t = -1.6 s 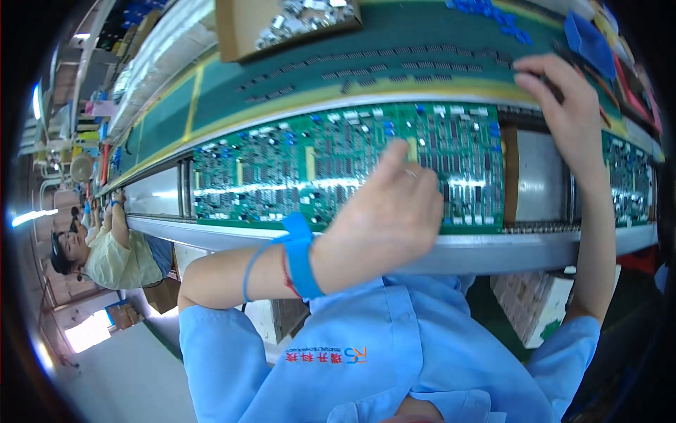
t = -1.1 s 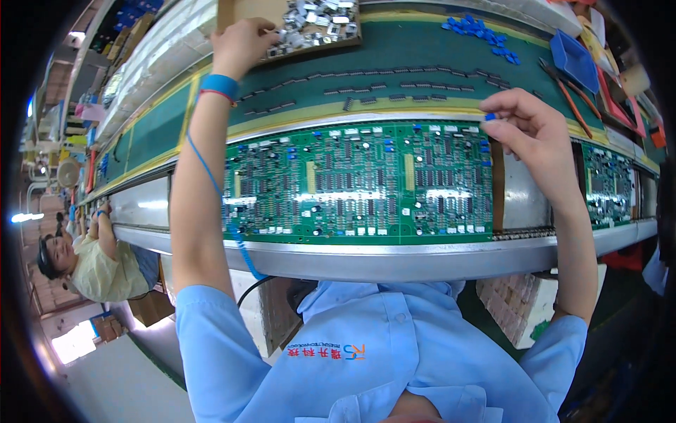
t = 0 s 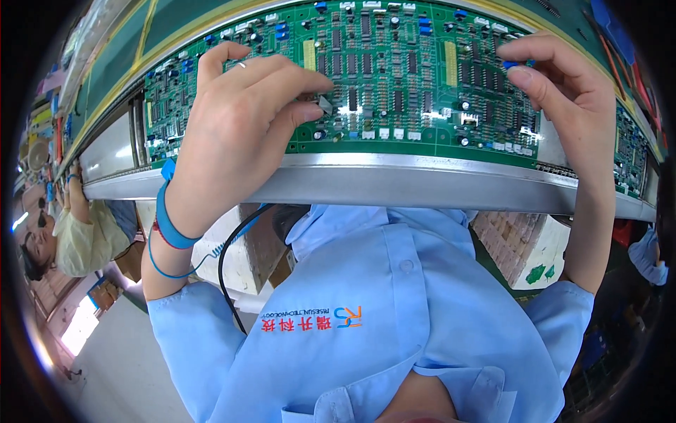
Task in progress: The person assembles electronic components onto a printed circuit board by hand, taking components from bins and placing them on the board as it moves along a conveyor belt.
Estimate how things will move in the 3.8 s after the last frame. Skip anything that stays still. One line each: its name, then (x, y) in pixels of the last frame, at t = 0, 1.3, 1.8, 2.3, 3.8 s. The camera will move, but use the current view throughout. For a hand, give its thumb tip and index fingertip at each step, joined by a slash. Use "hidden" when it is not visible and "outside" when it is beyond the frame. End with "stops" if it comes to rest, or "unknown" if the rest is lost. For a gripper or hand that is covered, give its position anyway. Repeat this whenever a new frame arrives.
long green circuit board panel: (298, 63) (298, 63) (298, 63) (310, 80) (493, 89)
blue trimmer potentiometer: (511, 65) (450, 40) (445, 54) (443, 55) (565, 93)
left hand: (304, 105)/(315, 90) (292, 111)/(299, 73) (127, 106)/(121, 95) (141, 109)/(137, 109) outside
right hand: (516, 76)/(506, 54) (460, 47)/(451, 25) (445, 50)/(432, 20) (446, 51)/(430, 29) outside

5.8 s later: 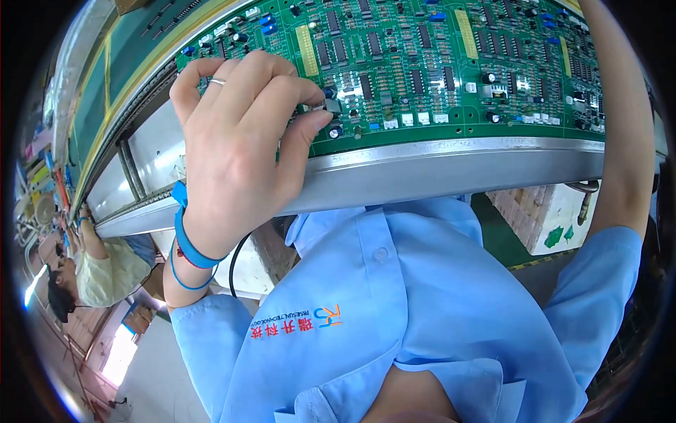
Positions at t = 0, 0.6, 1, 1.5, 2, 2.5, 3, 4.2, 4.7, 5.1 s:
long green circuit board panel: (454, 58) (454, 58) (454, 58) (454, 58) (454, 58) (454, 58) (454, 58) (454, 58) (454, 80) (538, 41)
silver heat sink component: hidden hidden hidden hidden (185, 62) (243, 123) (238, 115) (306, 131) stops
blue trimmer potentiometer: hidden hidden hidden outside outside outside outside (380, 46) (389, 30) (379, 27)
left hand: (310, 116)/(306, 100) (306, 126)/(309, 107) outside unknown

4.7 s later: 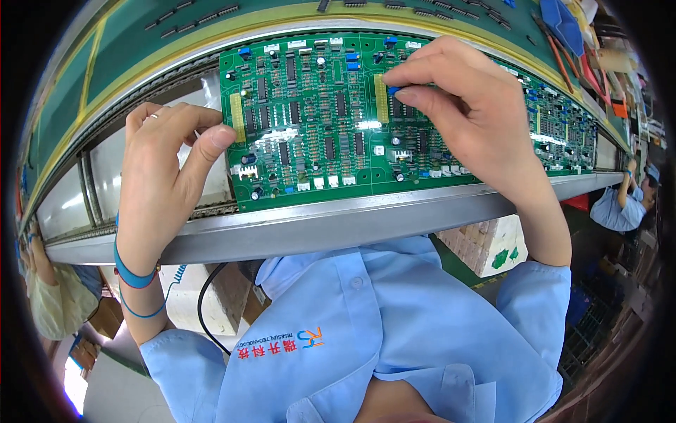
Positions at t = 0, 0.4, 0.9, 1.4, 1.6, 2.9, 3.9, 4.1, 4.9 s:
long green circuit board panel: (444, 143) (514, 116) (513, 112) (515, 122) (526, 125) (506, 126) (517, 128) (521, 127) (528, 129)
blue trimmer potentiometer: (393, 91) (383, 86) (377, 90) (448, 99) stops
black IC chip: hidden hidden hidden (527, 38) (503, 29) (526, 142) (483, 124) (488, 121) (494, 122)
left hand: (232, 132)/(207, 130) (253, 135)/(228, 123) (246, 137)/(227, 120) (309, 145)/(292, 109) (337, 146)/(325, 107) (277, 137)/(268, 110) (284, 139)/(289, 108) (292, 137)/(296, 106) (302, 141)/(308, 113)
right hand: (411, 95)/(397, 78) (391, 88)/(380, 65) (399, 94)/(379, 73) (533, 46)/(534, 40) (510, 35)/(511, 28) (526, 147)/(531, 149) (485, 130)/(493, 132) (489, 129)/(496, 134) (493, 130)/(498, 134)

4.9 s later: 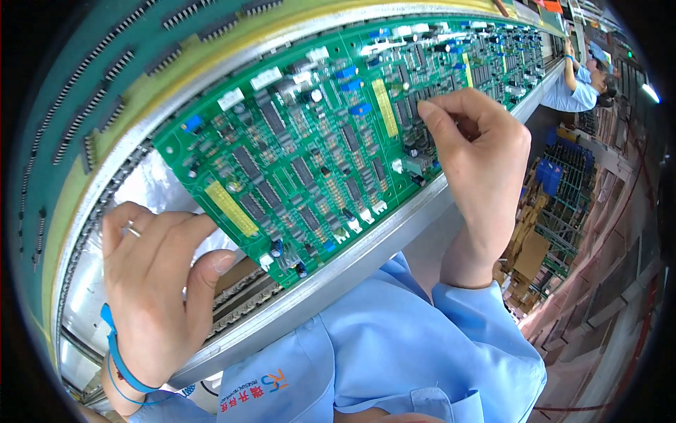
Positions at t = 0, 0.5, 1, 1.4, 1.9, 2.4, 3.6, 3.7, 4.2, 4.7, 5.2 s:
long green circuit board panel: (465, 79) (440, 108) (460, 85) (458, 80) (458, 80) (458, 80) (458, 80) (458, 80) (474, 86) (467, 79) (464, 80)
black IC chip: hidden hidden hidden (307, 173) (300, 170) (308, 169) (316, 171) (322, 169) (341, 162) (355, 153) (348, 155)
left hand: (219, 255)/(204, 228) (224, 251)/(213, 235) (221, 246)/(211, 225) (217, 248)/(211, 230) (213, 252)/(209, 227) (209, 253)/(202, 227) (229, 253)/(215, 247) (233, 247)/(220, 247) (260, 231)/(253, 225) (284, 227)/(281, 223) (284, 229)/(282, 226)
right hand: (427, 111)/(433, 113) outside outside (324, 179)/(329, 172) (309, 183)/(322, 188) (317, 180)/(327, 186) (321, 181)/(329, 177) (329, 180)/(336, 176) (346, 170)/(355, 167) (360, 160)/(369, 157) (354, 161)/(364, 160)

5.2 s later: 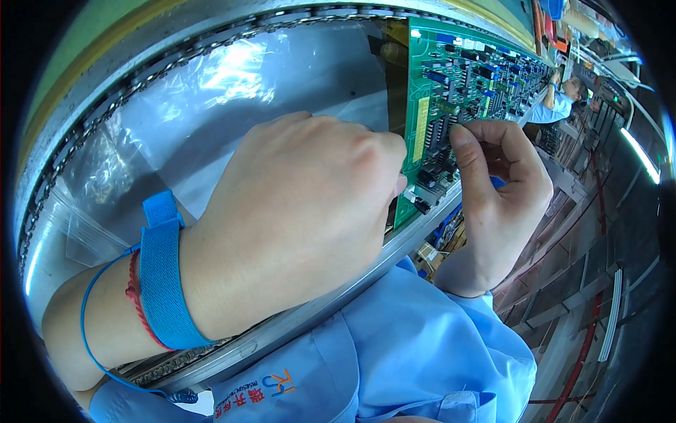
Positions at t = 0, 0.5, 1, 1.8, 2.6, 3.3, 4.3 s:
left hand: (380, 183)/(371, 180) (383, 182)/(371, 178) (382, 175)/(363, 169) (330, 253)/(307, 209) (285, 258)/(262, 236) (258, 263)/(228, 261) (155, 271)/(154, 273)
right hand: (458, 132)/(467, 134) (452, 129)/(458, 132) (479, 146)/(469, 121) (383, 270)/(383, 265) (364, 280)/(361, 254) (474, 244)/(486, 223) (488, 210)/(493, 196)

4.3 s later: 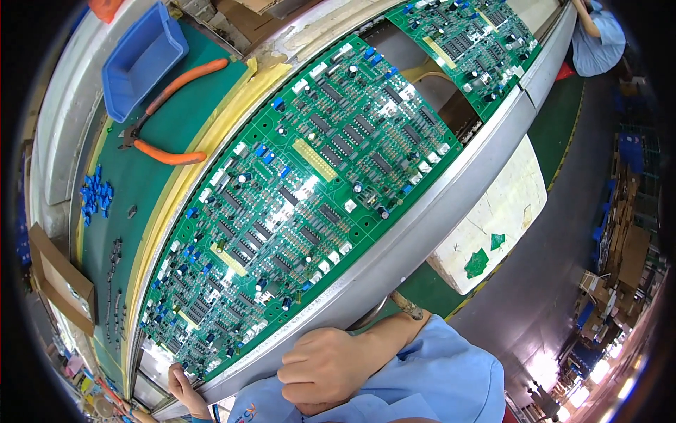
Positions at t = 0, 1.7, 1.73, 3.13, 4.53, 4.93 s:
short green circuit board panel: (465, 48) (465, 48) (465, 48) (435, 48) (491, 22) (493, 25)
right hand: (298, 398)/(306, 388) (311, 414)/(306, 397) (315, 414)/(308, 397) (535, 39)/(553, 35) (531, 29)/(550, 18) (535, 31)/(555, 25)

